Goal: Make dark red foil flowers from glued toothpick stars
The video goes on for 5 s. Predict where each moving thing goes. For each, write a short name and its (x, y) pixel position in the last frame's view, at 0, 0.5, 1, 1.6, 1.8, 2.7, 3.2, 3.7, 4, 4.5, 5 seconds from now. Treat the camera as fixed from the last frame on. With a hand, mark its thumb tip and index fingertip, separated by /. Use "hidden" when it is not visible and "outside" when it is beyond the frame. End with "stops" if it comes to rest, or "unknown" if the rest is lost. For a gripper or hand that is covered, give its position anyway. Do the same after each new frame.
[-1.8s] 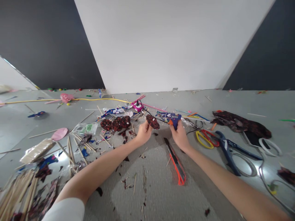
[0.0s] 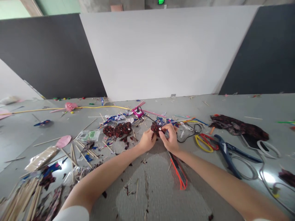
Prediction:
dark red foil flower: (156, 129) (155, 130) (156, 130) (155, 132) (155, 132) (156, 130) (155, 130) (155, 131) (155, 130) (155, 130) (151, 124)
left hand: (155, 134)/(156, 136) (154, 134)/(155, 137) (154, 133)/(156, 136) (154, 136)/(153, 139) (154, 136)/(152, 139) (155, 134)/(154, 137) (156, 133)/(154, 137) (154, 133)/(156, 135) (154, 133)/(156, 135) (154, 132)/(156, 135) (151, 126)/(149, 132)
right hand: (161, 131)/(161, 131) (161, 129)/(161, 132) (160, 128)/(160, 131) (159, 131)/(157, 129) (159, 131)/(157, 131) (160, 130)/(158, 130) (160, 130)/(158, 130) (160, 129)/(157, 129) (160, 130)/(157, 128) (160, 130)/(157, 128) (164, 126)/(169, 125)

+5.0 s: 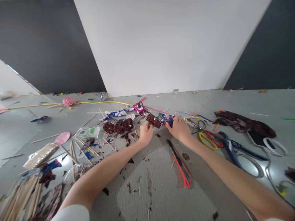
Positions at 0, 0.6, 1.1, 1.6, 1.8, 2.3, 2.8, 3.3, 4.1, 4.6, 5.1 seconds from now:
dark red foil flower: (153, 121) (147, 119) (146, 118) (145, 119) (145, 119) (144, 119) (144, 119) (149, 120) (150, 121) (149, 120) (151, 120)
blue hot glue gun: (168, 120) (170, 116) (175, 113) (172, 114) (171, 115) (169, 116) (169, 116) (178, 113) (176, 113) (174, 113) (171, 114)
left hand: (153, 123)/(151, 129) (149, 118)/(146, 124) (149, 117)/(146, 124) (154, 119)/(148, 123) (156, 120)/(153, 121) (155, 120)/(153, 122) (155, 120)/(152, 122) (159, 125)/(155, 126) (161, 126)/(158, 125) (155, 123)/(150, 125) (155, 121)/(152, 125)
right hand: (167, 123)/(172, 121) (171, 119)/(174, 121) (178, 116)/(178, 118) (176, 117)/(175, 120) (174, 117)/(173, 120) (173, 118)/(172, 120) (173, 118)/(172, 120) (183, 115)/(181, 118) (181, 115)/(180, 118) (179, 116)/(178, 118) (171, 120)/(173, 121)

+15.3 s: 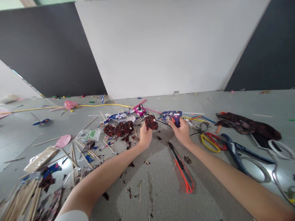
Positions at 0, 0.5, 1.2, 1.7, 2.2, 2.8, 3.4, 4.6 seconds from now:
dark red foil flower: (151, 123) (151, 123) (155, 125) (159, 130) stops
blue hot glue gun: (173, 115) (173, 115) (171, 122) (168, 119) stops
left hand: (151, 126)/(153, 124) (152, 127)/(153, 121) (155, 126)/(157, 126) (155, 133)/(157, 134) stops
right hand: (170, 121)/(173, 123) (170, 121)/(173, 123) (169, 124)/(169, 122) (167, 129)/(165, 126) (166, 130)/(164, 127) stops

